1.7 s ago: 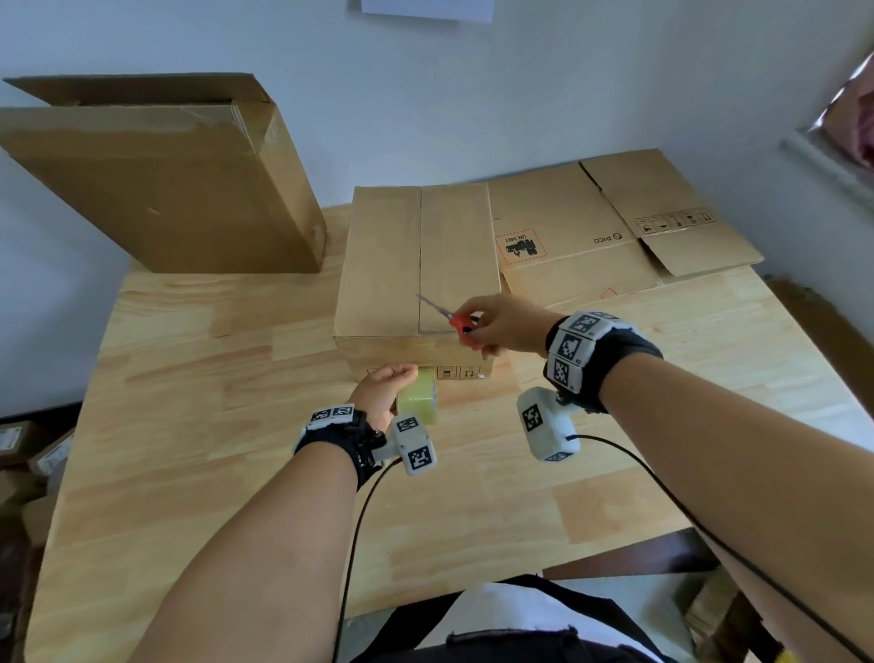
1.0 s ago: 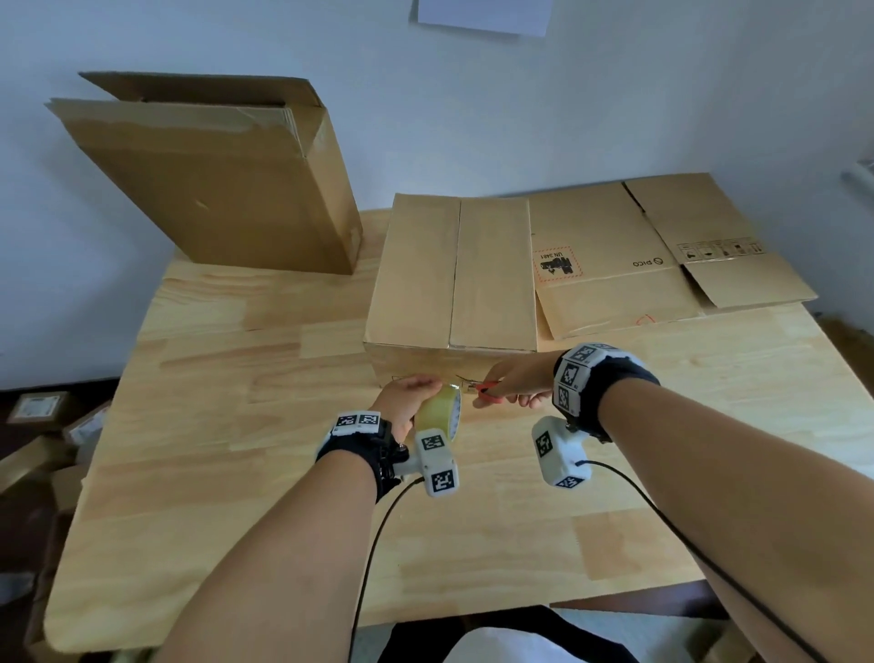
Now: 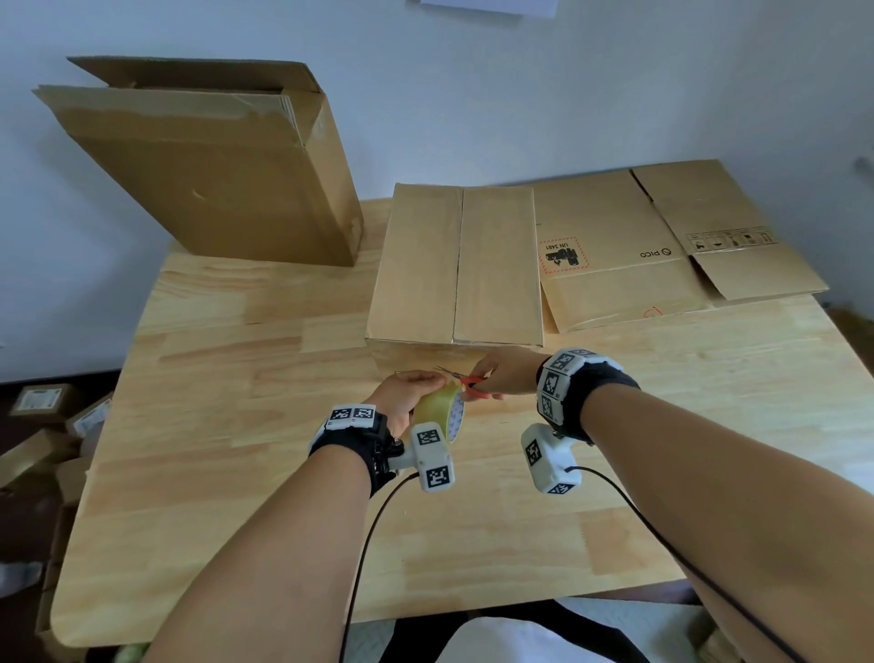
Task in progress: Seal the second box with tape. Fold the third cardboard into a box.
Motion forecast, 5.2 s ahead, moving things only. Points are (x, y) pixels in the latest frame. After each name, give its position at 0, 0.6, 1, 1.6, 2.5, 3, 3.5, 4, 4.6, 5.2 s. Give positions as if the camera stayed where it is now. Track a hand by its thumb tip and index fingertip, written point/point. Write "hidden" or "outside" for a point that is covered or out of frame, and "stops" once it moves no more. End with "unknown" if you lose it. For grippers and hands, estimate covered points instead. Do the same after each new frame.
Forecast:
red-handled scissors: (470, 383) (460, 385) (515, 412) stops
yellowish tape roll: (440, 409) (431, 423) (409, 429) (389, 400) (342, 391) (342, 394) (341, 343) (547, 263) (736, 376) (707, 412)
left hand: (448, 380)/(451, 378) (448, 401)/(450, 397) (428, 404)/(430, 406) (404, 381)/(408, 385) (370, 368)/(370, 377) (371, 367)/(370, 379) (374, 301)/(376, 302) (539, 223)/(549, 216) (552, 268)/(549, 221) (571, 281)/(580, 251)
right hand: (457, 394)/(476, 398) (448, 394)/(464, 397) (510, 429)/(530, 431) (545, 389)/(522, 390) (439, 357)/(433, 296) (447, 353)/(429, 293) (460, 289)/(469, 261) (553, 225)/(553, 224) (738, 343)/(726, 343) (707, 390)/(685, 347)

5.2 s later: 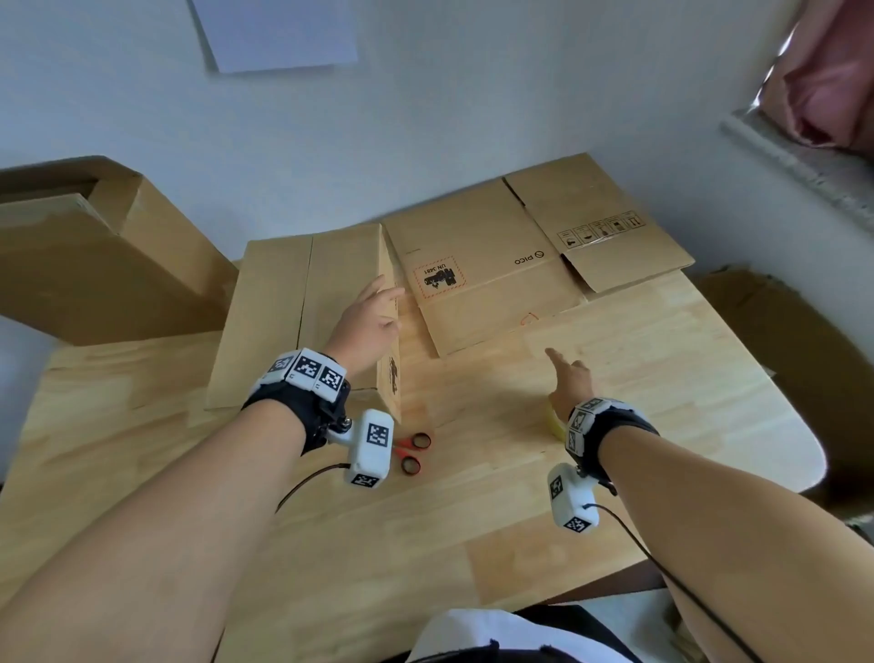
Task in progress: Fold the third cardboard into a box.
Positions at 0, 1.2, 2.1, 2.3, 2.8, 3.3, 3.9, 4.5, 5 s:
yellowish tape roll: (557, 421) (575, 404) stops
small PICO cardboard box: (306, 317) (325, 329) (317, 297) (344, 288) (356, 310) (351, 295) (356, 305) (331, 347) (262, 383)
left hand: (396, 320)/(405, 287) (255, 385)/(201, 348) (204, 319)/(198, 261) (211, 367)/(260, 324) (219, 378)/(238, 373) (230, 357)/(239, 347) (201, 351)/(198, 343) (122, 439)/(138, 426) (72, 513)/(89, 480)
right hand: (568, 394)/(548, 354) (302, 360)/(317, 314) (292, 376)/(343, 318) (367, 333)/(405, 307) (408, 256)/(448, 245) (407, 306)/(426, 303) (423, 278)/(441, 309) (388, 336)/(412, 326) (301, 400)/(308, 388)

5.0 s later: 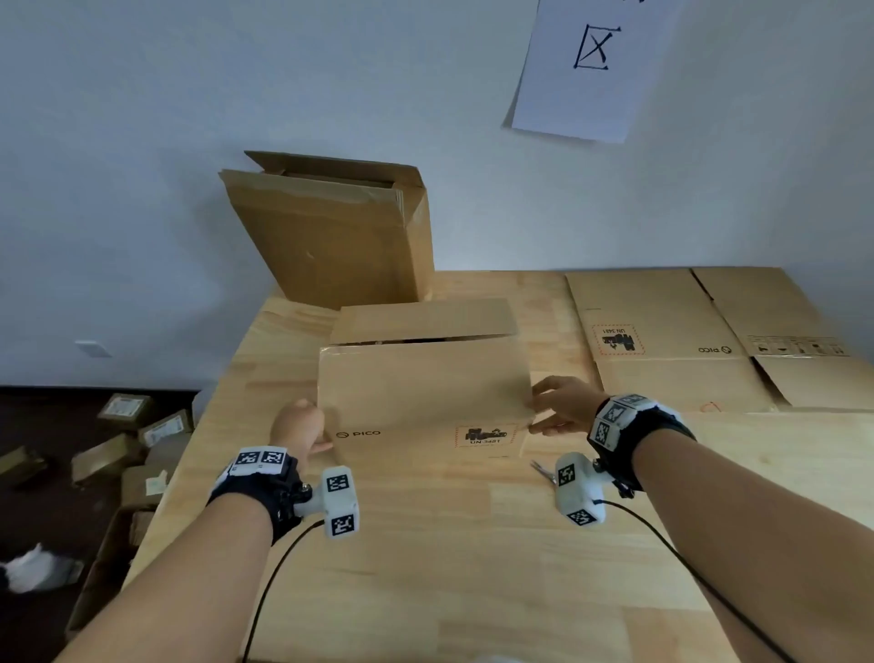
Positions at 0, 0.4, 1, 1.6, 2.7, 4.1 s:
small PICO cardboard box: (423, 380) (332, 356) (312, 342) (312, 342) (312, 342) (299, 336)
foldable PICO cardboard carton: (717, 339) (717, 339) (717, 339) (717, 339) (732, 323) (644, 326)
left hand: (314, 432)/(324, 411) (286, 430)/(286, 432) (328, 401)/(335, 404) (525, 393)/(530, 395) (647, 360)/(640, 359) (356, 346)/(326, 307)
right hand: (530, 407)/(528, 399) (423, 384)/(416, 369) (468, 364)/(470, 347) (682, 409)/(677, 403) (784, 400)/(786, 403) (535, 273)/(541, 266)

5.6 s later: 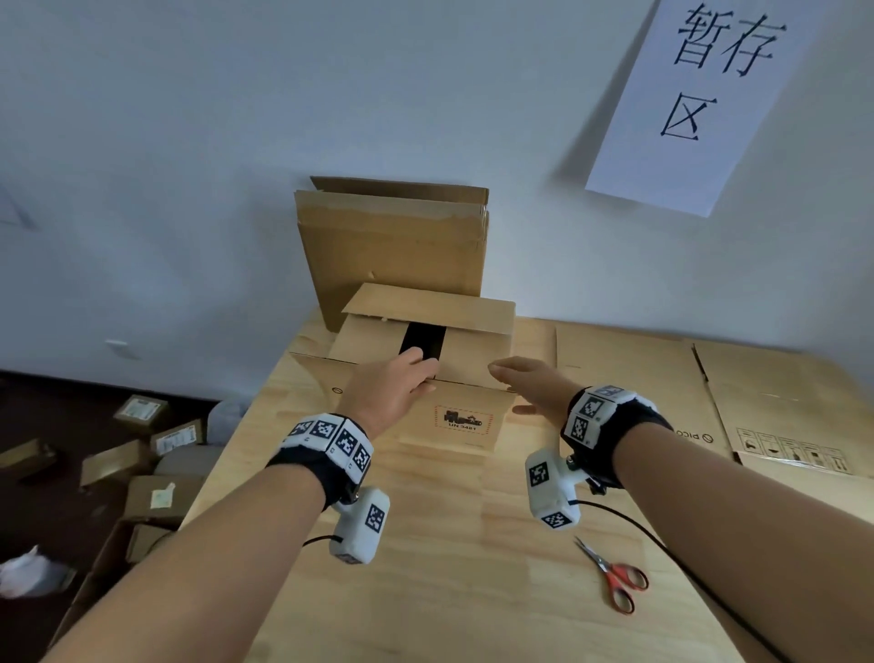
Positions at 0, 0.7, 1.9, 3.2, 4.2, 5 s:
small PICO cardboard box: (417, 366) (424, 372) (430, 376) (425, 369) (416, 395) (409, 400)
left hand: (429, 388)/(420, 387) (427, 419)/(428, 420) (359, 368)/(374, 361) (383, 368)/(379, 363) (351, 379)/(384, 350) (386, 436)/(381, 401)
right hand: (489, 366)/(487, 367) (478, 419)/(479, 410) (482, 454)/(477, 413) (478, 430)/(477, 403) (469, 438)/(452, 406) (445, 397)/(411, 385)

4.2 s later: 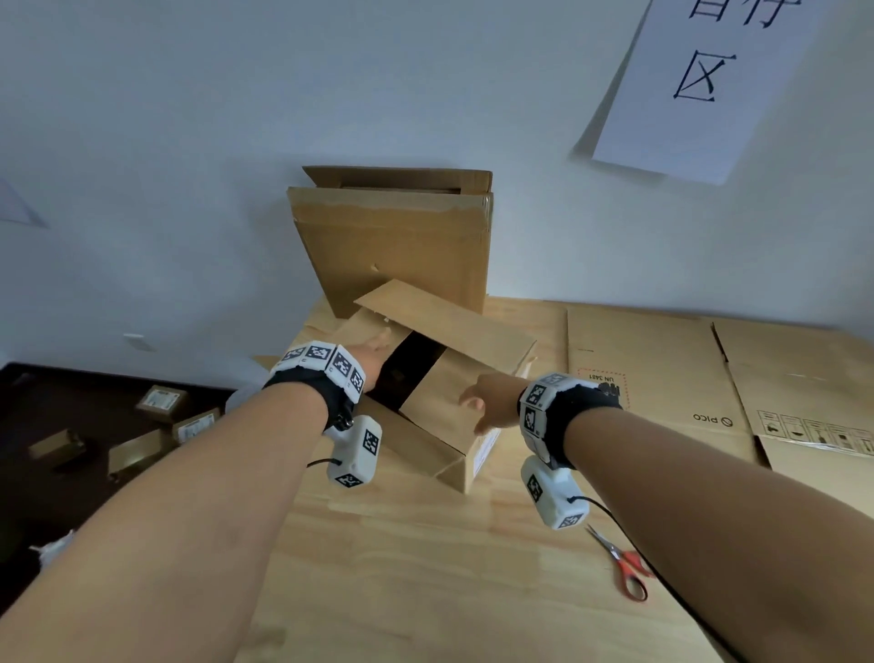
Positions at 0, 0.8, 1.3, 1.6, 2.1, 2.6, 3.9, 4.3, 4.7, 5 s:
small PICO cardboard box: (423, 383) (420, 394) (433, 373) (422, 358) (430, 355) (436, 358) (388, 333) (373, 330) (356, 328) (356, 328)
left hand: (354, 370)/(388, 340) (390, 429)/(385, 392) (407, 429)/(394, 390) (410, 419)/(396, 390) (370, 390)/(349, 369) (382, 381)/(374, 369) (416, 415)/(418, 380) (365, 374)/(399, 364) (548, 375)/(592, 375) (617, 428)/(643, 431)
right hand: (474, 429)/(458, 396) (449, 387)/(415, 375) (470, 385)/(460, 370) (542, 343)/(546, 360) (541, 364)/(540, 381) (538, 357)/(534, 366) (472, 358)/(477, 333) (499, 349)/(518, 323) (677, 433)/(686, 419) (859, 537)/(840, 530)

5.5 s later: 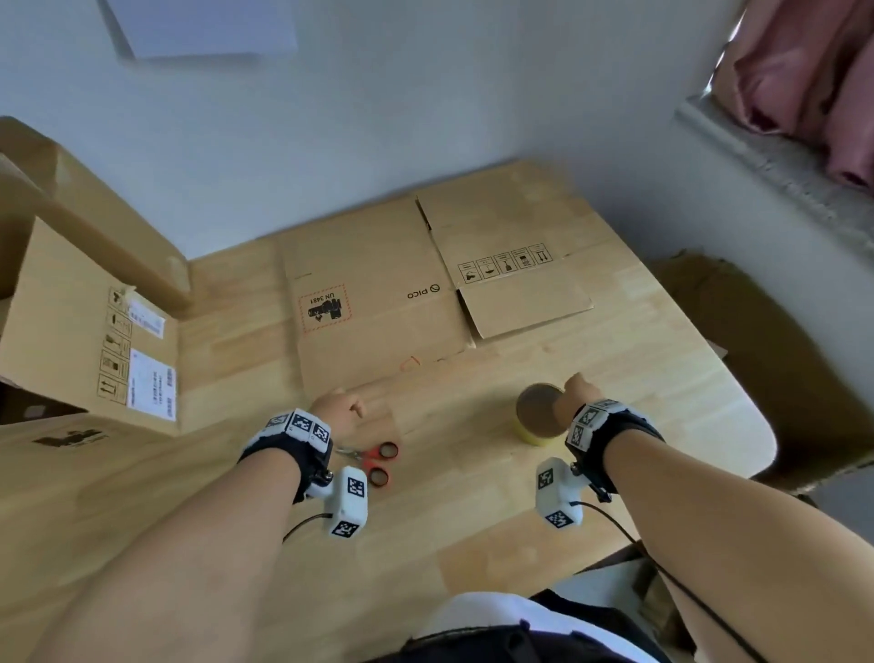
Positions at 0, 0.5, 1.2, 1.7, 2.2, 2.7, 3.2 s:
red-handled scissors: (370, 459) (428, 418) (572, 406) stops
yellowish tape roll: (541, 413) (606, 394) (671, 389) hidden hidden hidden hidden
foldable PICO cardboard carton: (434, 278) (434, 278) (434, 278) (434, 278) (434, 269) (426, 255) (394, 160)
left hand: (347, 418)/(363, 412) (418, 428)/(417, 419) (552, 373)/(549, 379) (320, 371)/(315, 357) (318, 371)/(301, 353) (382, 339)/(361, 311) (230, 210)/(239, 203)
right hand: (564, 403)/(573, 395) (615, 419)/(635, 418) (718, 354)/(724, 354) (539, 311)/(543, 315) (530, 309)/(529, 318) (522, 277)/(515, 275) (490, 120)/(481, 145)

